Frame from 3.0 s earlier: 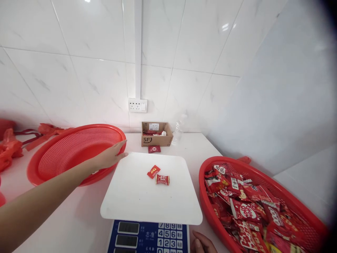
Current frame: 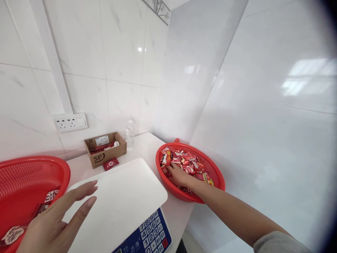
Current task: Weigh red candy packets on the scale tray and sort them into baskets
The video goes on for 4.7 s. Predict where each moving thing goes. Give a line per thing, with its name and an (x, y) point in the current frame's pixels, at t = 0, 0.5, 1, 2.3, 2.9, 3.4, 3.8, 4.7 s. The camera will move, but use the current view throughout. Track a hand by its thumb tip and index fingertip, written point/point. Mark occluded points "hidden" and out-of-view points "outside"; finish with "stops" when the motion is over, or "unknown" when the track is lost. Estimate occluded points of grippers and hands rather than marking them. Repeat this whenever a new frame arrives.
large red packet with gold characters: hidden hidden hidden (132, 170) (131, 172) (125, 194) (123, 199) (122, 206)
right hand: (166, 177)/(165, 169) (166, 178)/(164, 170) (167, 182)/(165, 176) (136, 162)/(133, 159) (134, 178)/(129, 167) (134, 203)/(123, 198) (135, 202)/(124, 197) (137, 187)/(131, 191)

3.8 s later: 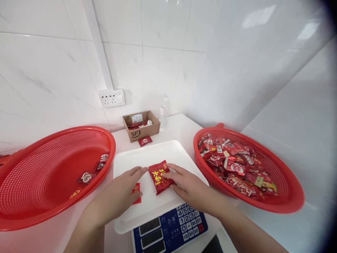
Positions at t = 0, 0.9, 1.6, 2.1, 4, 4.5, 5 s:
large red packet with gold characters: (161, 176) (166, 187) (157, 182) (160, 190) (165, 163) stops
left hand: (137, 189)/(149, 169) (153, 179)/(153, 173) (144, 173)/(138, 187) (149, 176)/(144, 190) (134, 165)/(133, 162) (138, 165)/(136, 161) (139, 164)/(138, 162)
right hand: (173, 183)/(162, 175) (182, 172)/(177, 176) (171, 177)/(170, 175) (176, 179)/(181, 190) unknown

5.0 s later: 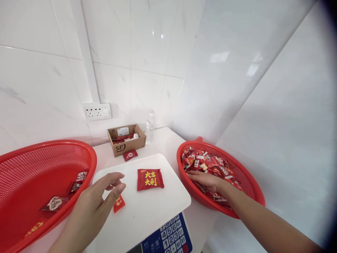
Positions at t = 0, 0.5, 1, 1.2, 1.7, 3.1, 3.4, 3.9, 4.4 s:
red and white patterned candy packet: hidden hidden (188, 181) (155, 200) (134, 204) (134, 212) stops
dark maroon candy packet: hidden hidden (187, 163) (158, 180) (161, 180) (152, 208) stops
left hand: (122, 182)/(121, 179) (123, 184)/(122, 180) (125, 185)/(125, 180) (124, 185)/(124, 179) (135, 214)/(142, 194) (128, 197)/(133, 181) (110, 203)/(106, 185) unknown
right hand: (185, 175)/(181, 177) (191, 175)/(186, 172) (180, 164)/(180, 161) (150, 182)/(150, 177) (151, 180)/(150, 175) (207, 183)/(203, 169) (203, 196)/(197, 184) (213, 198)/(203, 187) (219, 207)/(204, 191)

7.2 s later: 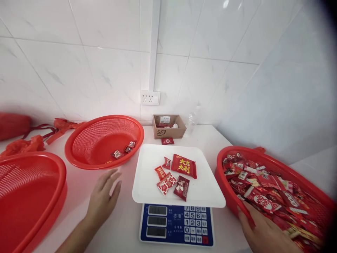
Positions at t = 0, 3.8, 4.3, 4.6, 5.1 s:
red plastic mesh basket: (26, 200) hidden hidden (113, 139) (112, 135)

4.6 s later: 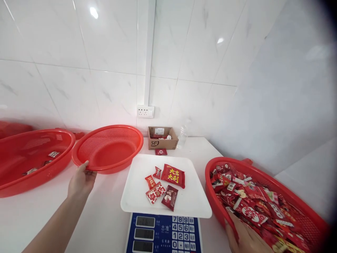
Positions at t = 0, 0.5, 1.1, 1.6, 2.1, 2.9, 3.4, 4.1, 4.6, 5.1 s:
large red packet with gold characters: (173, 176) (173, 176) (173, 176) (173, 176) (173, 176) (173, 176) (173, 176) (173, 176) (172, 173) (165, 174)
small orange-red candy packet: (151, 182) (151, 182) (151, 182) (151, 182) (151, 182) (154, 181) (163, 172) (113, 158) stops
red and white patterned candy packet: (155, 193) (155, 193) (155, 193) (155, 193) (155, 193) (159, 183) (161, 177) (100, 159) stops
dark maroon candy packet: (170, 197) (170, 197) (172, 198) (173, 190) (147, 167) (121, 144) stops
left hand: (90, 162)/(87, 162) (106, 164)/(114, 166) (122, 176)/(129, 174) (125, 179)/(132, 176) (122, 178)/(130, 176) (123, 177)/(130, 176) (122, 176)/(130, 176) stops

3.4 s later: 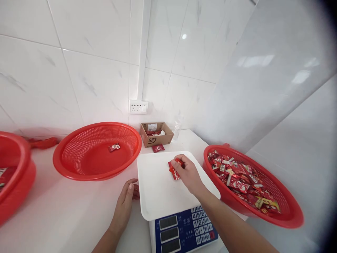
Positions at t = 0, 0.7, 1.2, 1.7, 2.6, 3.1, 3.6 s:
large red packet with gold characters: (181, 165) (181, 165) (180, 168) (175, 171) (95, 157) stops
small orange-red candy packet: (172, 169) (109, 164) stops
red and white patterned candy packet: (176, 174) (100, 169) stops
right hand: (171, 161)/(173, 165) (141, 147)/(142, 136) (181, 175)/(179, 160) (174, 168)/(171, 166) (177, 164)/(173, 151) (219, 173)/(216, 172) (215, 180)/(210, 177)

